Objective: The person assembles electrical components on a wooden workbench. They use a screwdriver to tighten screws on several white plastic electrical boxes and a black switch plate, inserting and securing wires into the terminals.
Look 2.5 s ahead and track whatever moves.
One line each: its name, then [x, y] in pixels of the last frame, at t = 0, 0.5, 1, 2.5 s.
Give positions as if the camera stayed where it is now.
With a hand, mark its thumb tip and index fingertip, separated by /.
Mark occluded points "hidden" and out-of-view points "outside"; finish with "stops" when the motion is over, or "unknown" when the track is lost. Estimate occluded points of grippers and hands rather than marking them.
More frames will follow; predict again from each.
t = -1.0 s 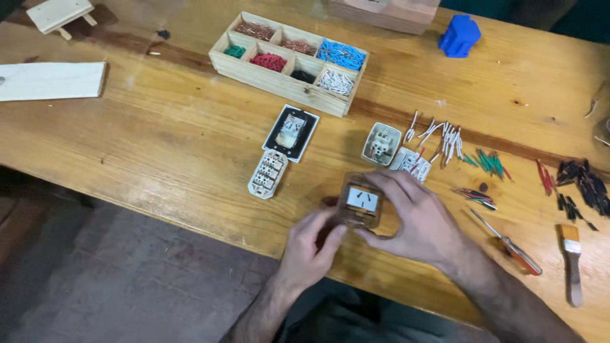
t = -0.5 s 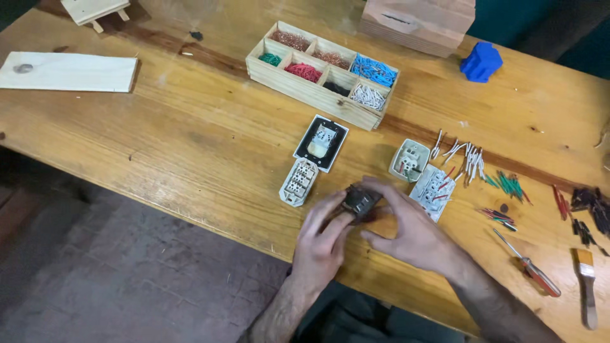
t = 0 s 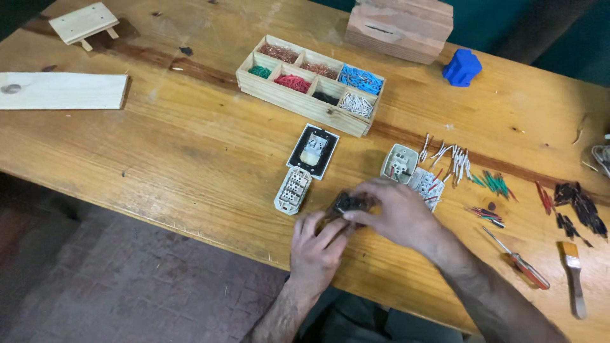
dark brown outlet box with white socket face: [348, 206] [343, 167] [346, 151] [358, 145]
left hand: [347, 227]/[353, 223] [338, 238]/[349, 213] [353, 227]/[350, 213] [394, 190]/[411, 142]
right hand: [345, 216]/[348, 196] [349, 174]/[353, 159] [355, 160]/[359, 139] [507, 215]/[505, 215]

